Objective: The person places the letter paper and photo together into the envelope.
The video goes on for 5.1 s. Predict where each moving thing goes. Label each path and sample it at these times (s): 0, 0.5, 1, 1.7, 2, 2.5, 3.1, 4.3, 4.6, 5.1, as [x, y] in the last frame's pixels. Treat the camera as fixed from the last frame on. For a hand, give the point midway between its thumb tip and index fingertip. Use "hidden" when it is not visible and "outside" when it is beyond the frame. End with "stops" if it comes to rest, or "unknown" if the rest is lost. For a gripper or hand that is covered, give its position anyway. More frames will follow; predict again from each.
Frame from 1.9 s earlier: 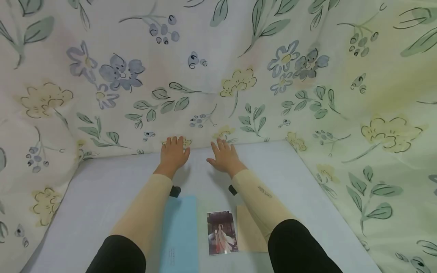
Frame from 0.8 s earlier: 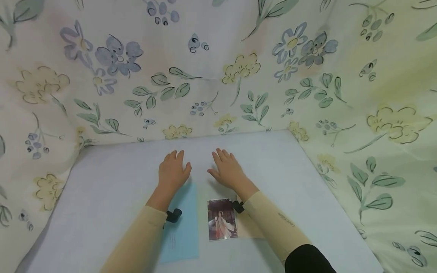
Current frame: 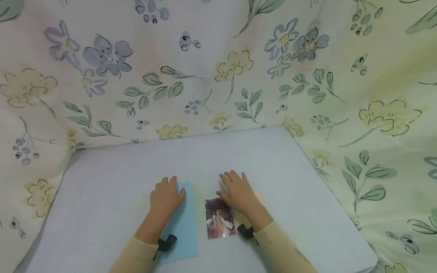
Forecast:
light blue envelope: [180, 222] [180, 222] [181, 221] [178, 225] [176, 226] [174, 223] [165, 222] [163, 219] stops
printed photo: [221, 218] [221, 218] [221, 218] [221, 218] [221, 218] [221, 217] [221, 213] [223, 218] [226, 219] [232, 216]
left hand: [177, 185] [178, 195] [185, 199] [185, 203] [186, 206] [187, 214] [185, 221] [184, 219] stops
right hand: [218, 184] [220, 197] [218, 208] [219, 210] [219, 210] [218, 209] [221, 208] [233, 206] [238, 205] [246, 204]

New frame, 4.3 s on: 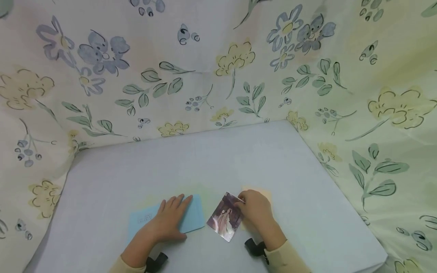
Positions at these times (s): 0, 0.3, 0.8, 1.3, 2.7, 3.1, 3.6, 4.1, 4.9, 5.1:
light blue envelope: [167, 218] [167, 217] [167, 217] [167, 216] [172, 216] [173, 215] [174, 214] [175, 214] stops
printed photo: [227, 216] [230, 217] [236, 214] [233, 206] [223, 204] [223, 205] [222, 206] [222, 206] [218, 207] [218, 207]
left hand: [188, 218] [188, 216] [188, 216] [189, 215] [194, 212] [194, 211] [195, 212] [197, 212] stops
right hand: [237, 204] [242, 203] [250, 202] [249, 203] [240, 206] [239, 206] [237, 207] [234, 206] [228, 206] [226, 207]

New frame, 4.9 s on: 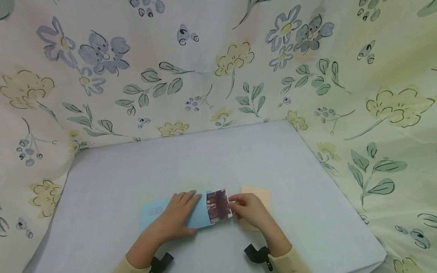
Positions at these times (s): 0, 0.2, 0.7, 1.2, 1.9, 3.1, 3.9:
light blue envelope: [177, 214] [178, 214] [180, 213] [183, 214] [183, 213] [189, 214] [190, 213]
left hand: [198, 212] [199, 213] [201, 214] [203, 215] [204, 214] [211, 217] [211, 217]
right hand: [228, 205] [226, 207] [222, 209] [218, 210] [217, 212] [220, 231] [213, 226]

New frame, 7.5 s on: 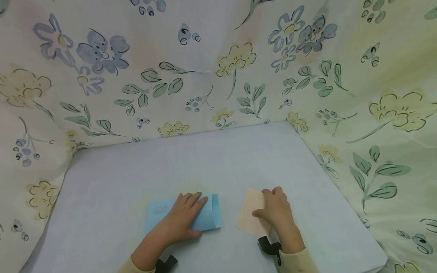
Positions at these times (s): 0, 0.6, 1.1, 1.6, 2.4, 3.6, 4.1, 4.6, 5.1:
folded peach letter paper: [256, 214] [255, 218] [245, 214] [244, 212] [244, 206] [237, 206] [235, 206] stops
right hand: [259, 205] [265, 208] [261, 210] [261, 206] [262, 202] [254, 203] [252, 204] [251, 206] [249, 206]

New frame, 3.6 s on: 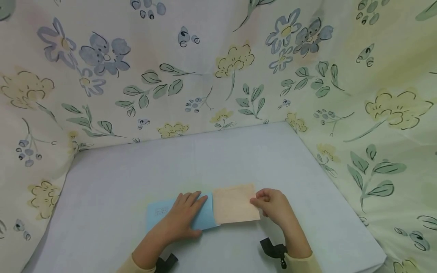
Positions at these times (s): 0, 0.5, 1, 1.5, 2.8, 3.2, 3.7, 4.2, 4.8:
folded peach letter paper: [236, 205] [234, 204] [234, 205] [233, 206] [231, 207] [231, 209] [229, 209] [227, 210] [226, 208]
right hand: [253, 201] [251, 203] [250, 205] [248, 205] [242, 205] [241, 206] [237, 207] [230, 207] [228, 205]

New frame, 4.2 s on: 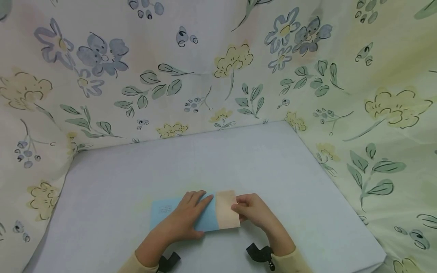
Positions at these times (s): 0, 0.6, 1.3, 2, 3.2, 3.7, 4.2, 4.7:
folded peach letter paper: [227, 210] [225, 208] [225, 208] [226, 207] [223, 201] stops

